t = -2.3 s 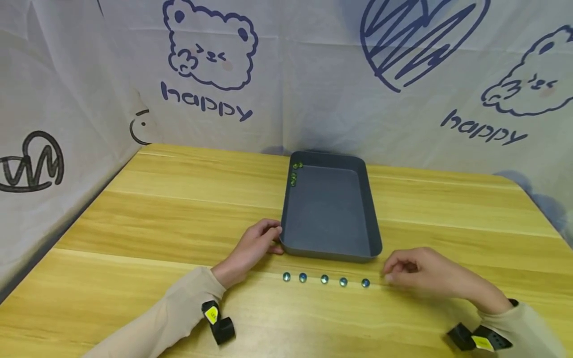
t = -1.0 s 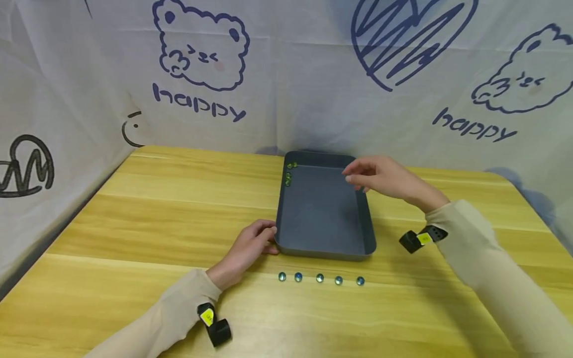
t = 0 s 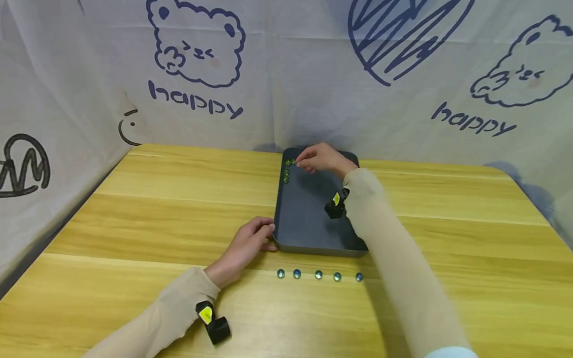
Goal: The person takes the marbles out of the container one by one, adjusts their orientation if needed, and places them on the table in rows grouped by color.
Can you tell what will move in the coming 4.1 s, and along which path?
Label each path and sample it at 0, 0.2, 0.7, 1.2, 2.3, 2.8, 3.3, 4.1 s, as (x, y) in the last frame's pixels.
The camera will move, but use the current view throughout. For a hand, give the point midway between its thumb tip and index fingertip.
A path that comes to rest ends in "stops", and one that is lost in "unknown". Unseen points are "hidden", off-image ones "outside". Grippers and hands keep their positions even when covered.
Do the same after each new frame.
yellow glass marble: (286, 180) (286, 180) (286, 180) (286, 182) (294, 167) (292, 167) (293, 182) (303, 202)
right hand: (295, 166) (292, 175) (289, 177) (285, 182) (292, 168) (290, 169) (291, 184) (301, 204)

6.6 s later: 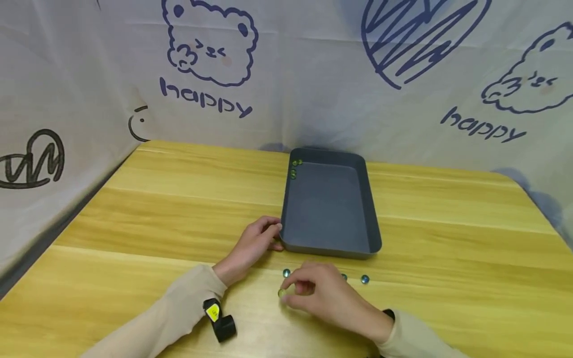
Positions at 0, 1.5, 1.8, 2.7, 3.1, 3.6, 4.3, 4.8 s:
right hand: (279, 290) (280, 291) (281, 292) (281, 295) (281, 291) (283, 293) (283, 273) (285, 228)

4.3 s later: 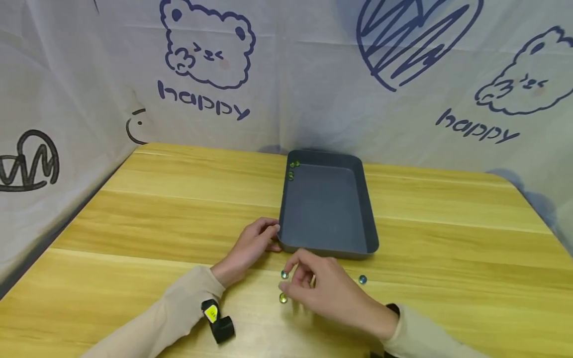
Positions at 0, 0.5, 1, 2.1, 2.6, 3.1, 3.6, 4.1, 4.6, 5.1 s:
right hand: (281, 274) (282, 229) (306, 182) (297, 167) (295, 175) (291, 180) (289, 183) (289, 182) (293, 177) (295, 179)

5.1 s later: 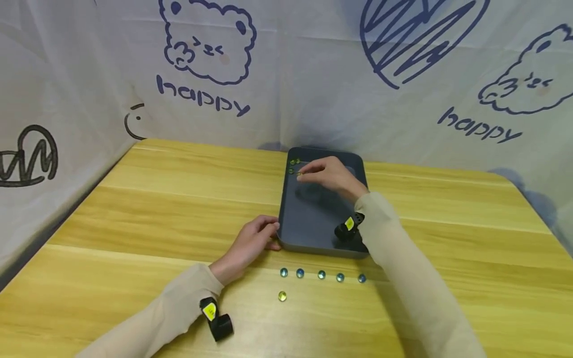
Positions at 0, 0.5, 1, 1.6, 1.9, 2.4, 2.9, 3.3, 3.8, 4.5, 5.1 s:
yellow glass marble: (299, 175) (312, 178) (315, 194) (318, 205) (319, 202) (312, 219) (311, 248) (310, 285) (310, 296) (305, 307) (301, 300)
right hand: (295, 177) (307, 179) (309, 195) (313, 205) (313, 202) (307, 219) (307, 247) (304, 279) (303, 291) (298, 303) (295, 297)

